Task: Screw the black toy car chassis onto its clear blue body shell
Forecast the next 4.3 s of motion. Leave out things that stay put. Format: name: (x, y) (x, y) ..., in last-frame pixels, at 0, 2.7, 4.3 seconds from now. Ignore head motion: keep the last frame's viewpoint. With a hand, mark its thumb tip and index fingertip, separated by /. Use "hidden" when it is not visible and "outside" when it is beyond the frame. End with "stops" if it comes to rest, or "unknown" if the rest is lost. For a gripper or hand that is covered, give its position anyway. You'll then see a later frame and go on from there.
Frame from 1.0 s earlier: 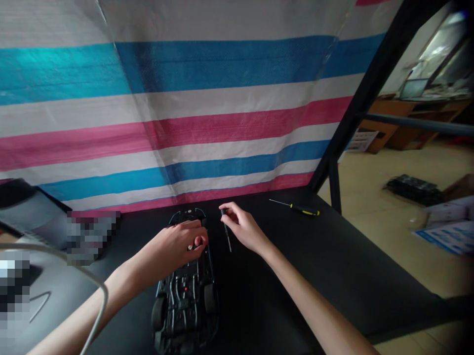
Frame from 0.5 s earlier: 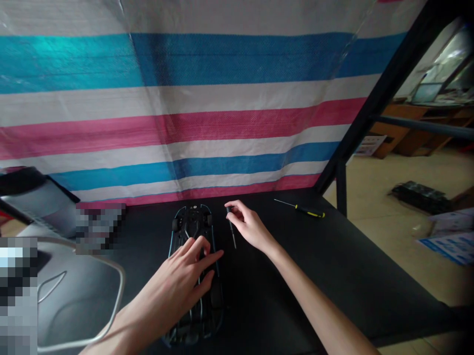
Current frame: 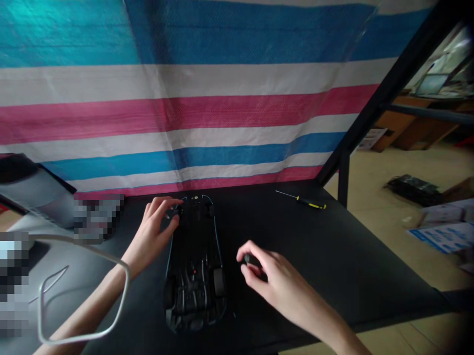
black-handled screwdriver: (251, 260) hidden (166, 239)
left hand: (179, 216)/(184, 204) (175, 240)/(182, 205) unknown

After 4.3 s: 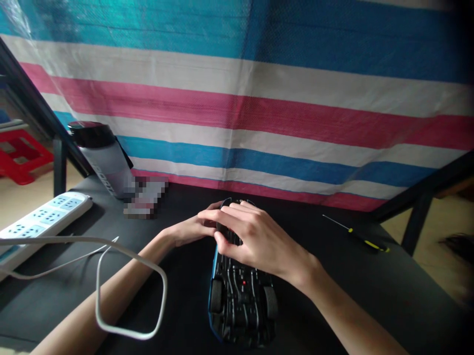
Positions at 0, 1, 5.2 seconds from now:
black-handled screwdriver: (230, 235) (227, 222) hidden
right hand: (215, 234)/(201, 219) (220, 224)/(214, 222) unknown

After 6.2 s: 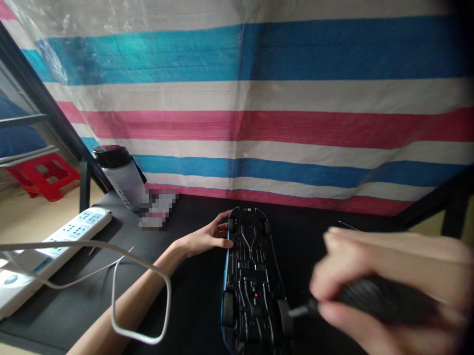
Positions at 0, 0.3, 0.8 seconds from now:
black-handled screwdriver: (355, 299) (247, 232) (239, 233)
right hand: (291, 284)/(298, 275) (235, 239)/(238, 240) (230, 240)/(232, 242)

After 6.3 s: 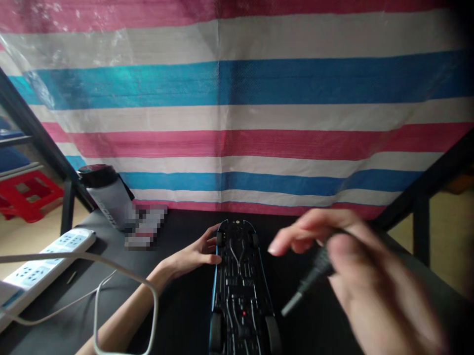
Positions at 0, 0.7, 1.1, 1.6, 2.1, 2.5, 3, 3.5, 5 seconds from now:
black-handled screwdriver: hidden (221, 242) (222, 254) (221, 249) (222, 255) (220, 251) (222, 251) (226, 249) (221, 255)

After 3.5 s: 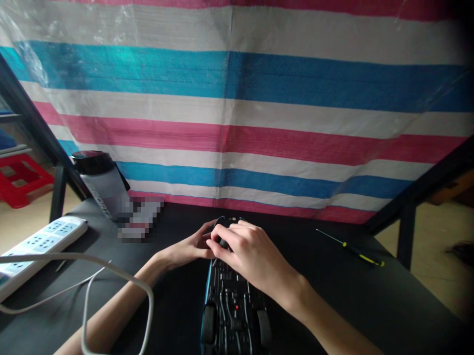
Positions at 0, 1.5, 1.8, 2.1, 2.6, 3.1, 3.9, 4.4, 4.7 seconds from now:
black-handled screwdriver: (223, 244) (217, 249) (214, 250) (217, 248) (219, 246) stops
right hand: (214, 245)/(209, 242) (207, 250)/(205, 243) (206, 253)/(201, 242) (213, 250)/(203, 242) (213, 249)/(205, 233) (212, 245)/(210, 245) (210, 249)/(207, 245) (210, 249)/(209, 248) (212, 248)/(212, 248)

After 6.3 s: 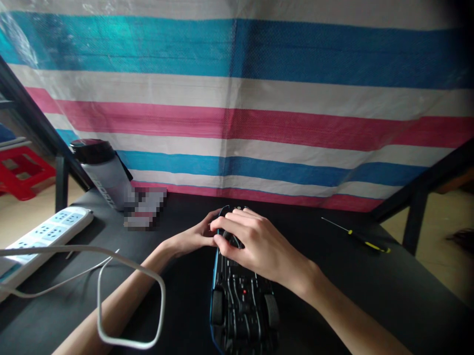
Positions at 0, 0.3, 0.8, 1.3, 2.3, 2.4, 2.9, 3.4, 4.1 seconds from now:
black-handled screwdriver: (227, 236) (227, 233) (227, 233) (238, 241) (275, 249) (275, 249) (275, 249) (277, 256) (281, 247)
right hand: (219, 239)/(216, 237) (220, 235)/(218, 235) (221, 235)/(218, 233) (243, 249)/(240, 235) (272, 233)/(274, 230) (276, 229)/(274, 230) (273, 232)/(272, 231) (269, 246)/(265, 233) (274, 235)/(272, 229)

